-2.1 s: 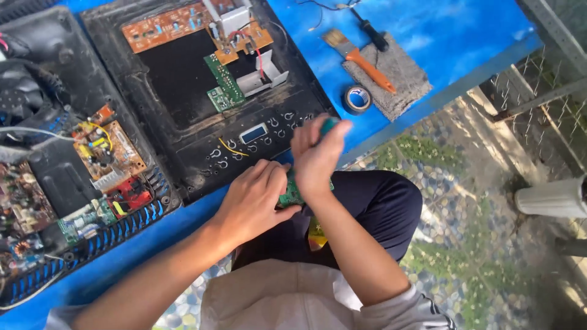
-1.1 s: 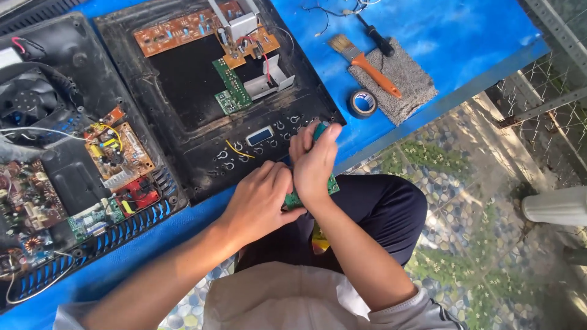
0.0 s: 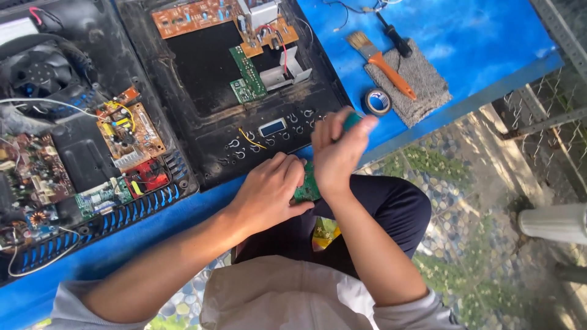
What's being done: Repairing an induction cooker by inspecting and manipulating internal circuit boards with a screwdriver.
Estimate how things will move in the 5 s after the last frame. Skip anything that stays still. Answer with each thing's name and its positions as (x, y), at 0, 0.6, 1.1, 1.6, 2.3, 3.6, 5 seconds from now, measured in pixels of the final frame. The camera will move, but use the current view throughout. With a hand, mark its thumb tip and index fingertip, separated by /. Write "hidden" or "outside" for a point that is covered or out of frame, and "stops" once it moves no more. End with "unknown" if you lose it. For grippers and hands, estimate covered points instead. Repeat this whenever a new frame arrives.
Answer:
teal screwdriver: (343, 131) (349, 131) (328, 131) (350, 132) (330, 130) (341, 129) (335, 126)
right hand: (380, 121)/(334, 134) (384, 123)/(339, 136) (352, 121)/(314, 137) (388, 126)/(341, 139) (358, 122)/(320, 136) (374, 118)/(331, 134) (365, 119)/(324, 132)

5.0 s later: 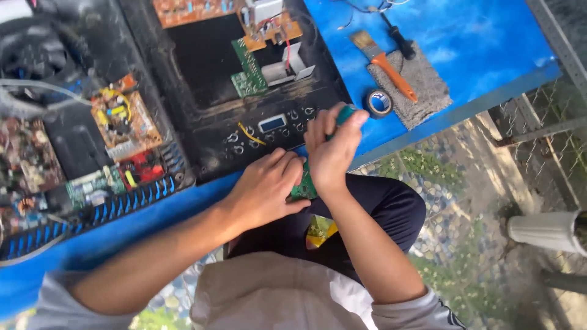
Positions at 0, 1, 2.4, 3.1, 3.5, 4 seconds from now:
teal screwdriver: (338, 124) (339, 126) (317, 201) (306, 209) (310, 217) (306, 211)
left hand: (304, 200)/(292, 183) (304, 198)/(292, 182) (300, 191)/(309, 160) (296, 197)/(308, 152) stops
right hand: (370, 118)/(326, 129) (368, 118)/(326, 131) (295, 212)/(300, 167) (286, 220)/(294, 180) (288, 237)/(298, 187) (285, 228)/(299, 179)

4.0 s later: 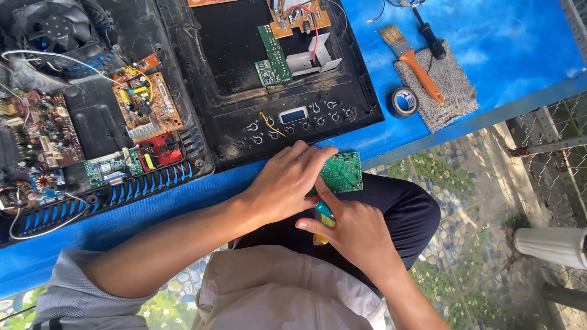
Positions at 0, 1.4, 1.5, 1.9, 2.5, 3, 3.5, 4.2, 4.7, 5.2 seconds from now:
teal screwdriver: (324, 210) (392, 248) (388, 247) (401, 248) (434, 209) (382, 235) (394, 210) (363, 178) (362, 182) (360, 208)
left hand: (313, 199)/(331, 151) (324, 202)/(331, 148) (323, 202)/(330, 150) (322, 202)/(329, 147) (326, 200)/(334, 147) (328, 200)/(337, 148) (322, 197)/(334, 150) stops
right hand: (302, 226)/(318, 177) (388, 234)/(368, 195) (372, 229)/(354, 222) (372, 230)/(366, 224) (410, 201)/(429, 188) (346, 245)/(372, 217) (358, 220)/(384, 175) (340, 183)/(355, 173) (341, 181)/(361, 173) (341, 195)/(359, 180)

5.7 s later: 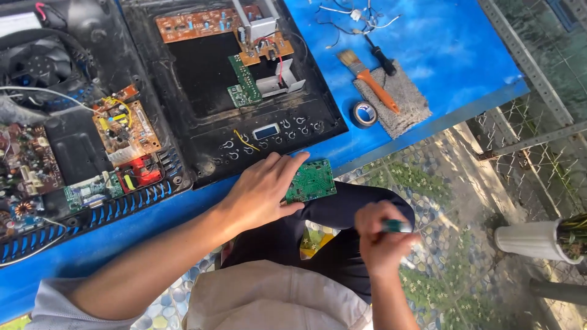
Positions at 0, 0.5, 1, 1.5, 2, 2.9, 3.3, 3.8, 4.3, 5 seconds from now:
small green circuit board: (309, 181) (306, 178) (309, 166) (310, 166) (363, 165) (409, 214) (322, 188) (303, 173) (305, 172) (295, 171)
teal screwdriver: (393, 225) (382, 187) (373, 212) (348, 200) (360, 196) (375, 235) (338, 221) (322, 199) (325, 199) (339, 190)
left hand: (301, 207)/(305, 154) (298, 198)/(305, 151) (302, 190)/(296, 144) (293, 177)/(308, 161) (303, 191)/(314, 165) (301, 186)/(300, 142) (311, 213)/(310, 172) (293, 185)/(297, 172) (293, 181)/(294, 172) (291, 180)/(295, 142)
right hand: (418, 238)/(374, 234) (391, 184)/(364, 195) (398, 223)/(381, 208) (345, 200)/(347, 191) (364, 203)/(343, 214) (385, 235)/(363, 229) (339, 212)/(335, 239) (317, 210)/(330, 211) (319, 207)/(331, 206) (337, 194)/(358, 184)

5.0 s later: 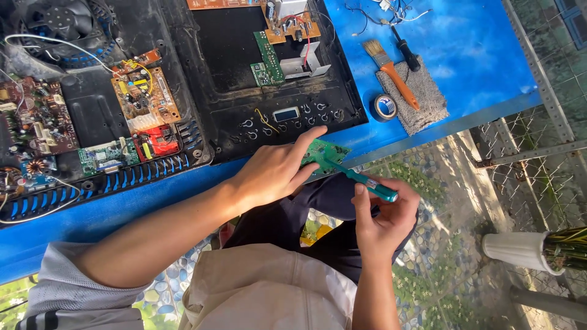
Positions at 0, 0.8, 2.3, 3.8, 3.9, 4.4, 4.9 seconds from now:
teal screwdriver: (362, 181) (365, 160) (353, 148) (354, 128) (342, 113) (350, 112) (367, 142)
left hand: (315, 166)/(325, 128) (317, 191)/(314, 152) (308, 182)/(310, 152) (308, 183)/(306, 153) (308, 182)/(305, 153) (306, 183)/(305, 153) (310, 189)/(305, 154)
right hand: (360, 185)/(383, 177) (379, 163)/(390, 146) (370, 148)/(359, 135) (385, 122)/(348, 142) (357, 111)/(331, 139) (355, 109)/(331, 140) (376, 130)/(345, 154)

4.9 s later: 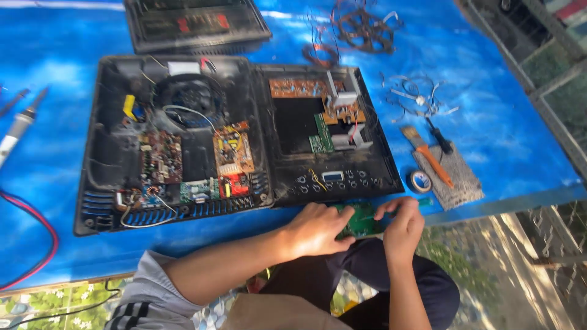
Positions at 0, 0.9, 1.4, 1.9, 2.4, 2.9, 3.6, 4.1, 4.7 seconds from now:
teal screwdriver: (404, 207) (383, 189) (399, 208) (406, 225) (379, 246) (375, 230) (394, 211) (389, 222) (412, 200)
right hand: (412, 198)/(384, 216) (372, 190)/(368, 203) (401, 202)/(390, 211) (402, 220)/(390, 226) (360, 238)/(364, 228) (362, 223)/(362, 218) (373, 212)/(383, 235) (363, 219)/(370, 230) (389, 207)/(391, 213)

